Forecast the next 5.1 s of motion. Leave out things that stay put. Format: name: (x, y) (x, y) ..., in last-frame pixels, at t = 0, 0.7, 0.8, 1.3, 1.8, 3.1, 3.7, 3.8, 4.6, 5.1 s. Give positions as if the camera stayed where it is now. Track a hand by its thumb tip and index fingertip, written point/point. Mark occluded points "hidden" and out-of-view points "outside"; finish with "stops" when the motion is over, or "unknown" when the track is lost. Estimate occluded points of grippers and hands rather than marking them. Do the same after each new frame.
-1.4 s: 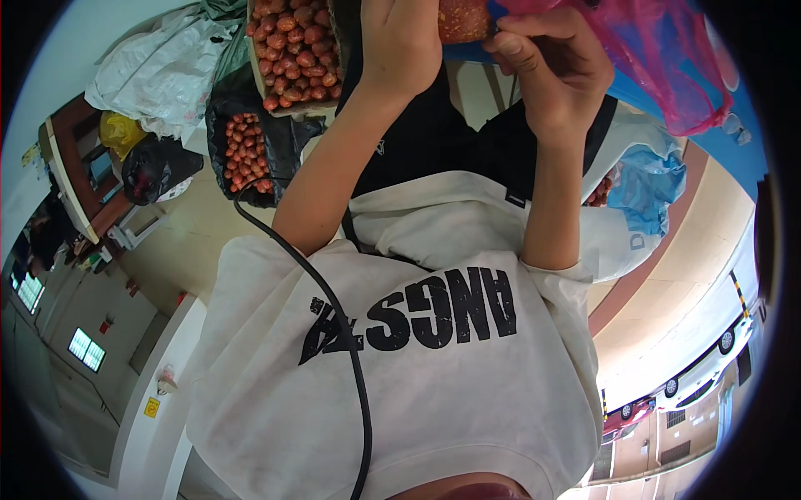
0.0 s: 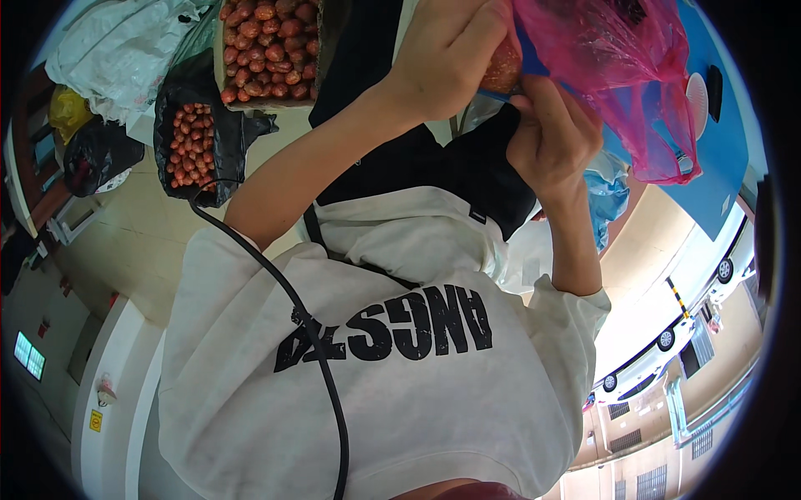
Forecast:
reddish-brown speckled fruit: (501, 67) (576, 210) (568, 220) hidden hidden hidden hidden hidden hidden hidden
reddish-brown speckled fruit: hidden hidden hidden hidden hidden (503, 3) (521, 28) (517, 29) (531, 42) (545, 38)
pink plastic bag with dark pieces: (607, 50) (607, 50) (607, 50) (607, 50) (613, 43) (584, 16) (624, 51) stops
left hand: (501, 8)/(498, 47) (272, 56)/(280, 54) (276, 68)/(275, 69) (324, 62)/(313, 79) (317, 60)/(314, 68) outside/(528, 3) outside/(537, 20) outside/(535, 23) (535, 10)/(549, 35) (545, 2)/(560, 29)
right hand: (525, 98)/(518, 85) (575, 232)/(570, 228) (568, 235)/(562, 237) (627, 230)/(622, 224) (659, 87)/(665, 73) (613, 46)/(609, 38) (687, 123)/(688, 114) (685, 115)/(686, 109) (674, 99)/(677, 92) (691, 115)/(687, 103)

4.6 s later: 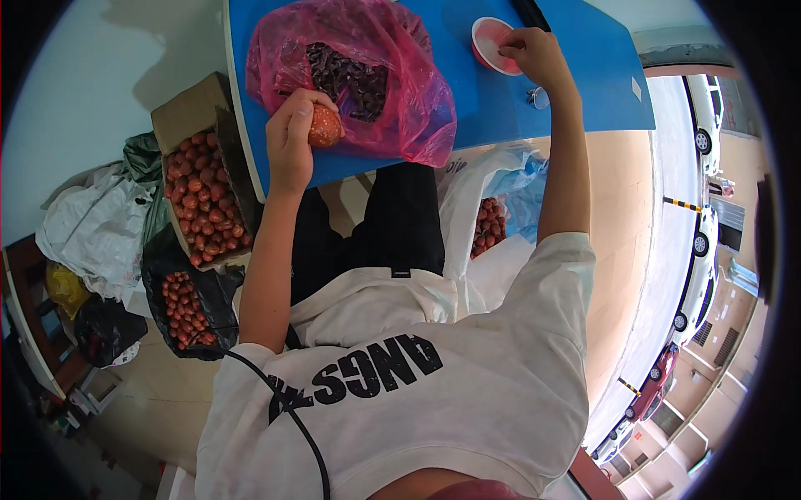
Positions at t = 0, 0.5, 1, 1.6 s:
small metal blade: hidden (469, 47) (373, 110) (346, 125)
left hand: (307, 104)/(334, 109) (303, 96)/(333, 100) (287, 92)/(320, 90) (283, 91)/(317, 89)
right hand: (507, 48)/(506, 39) (484, 52)/(477, 46) (379, 111)/(381, 107) (360, 124)/(364, 120)

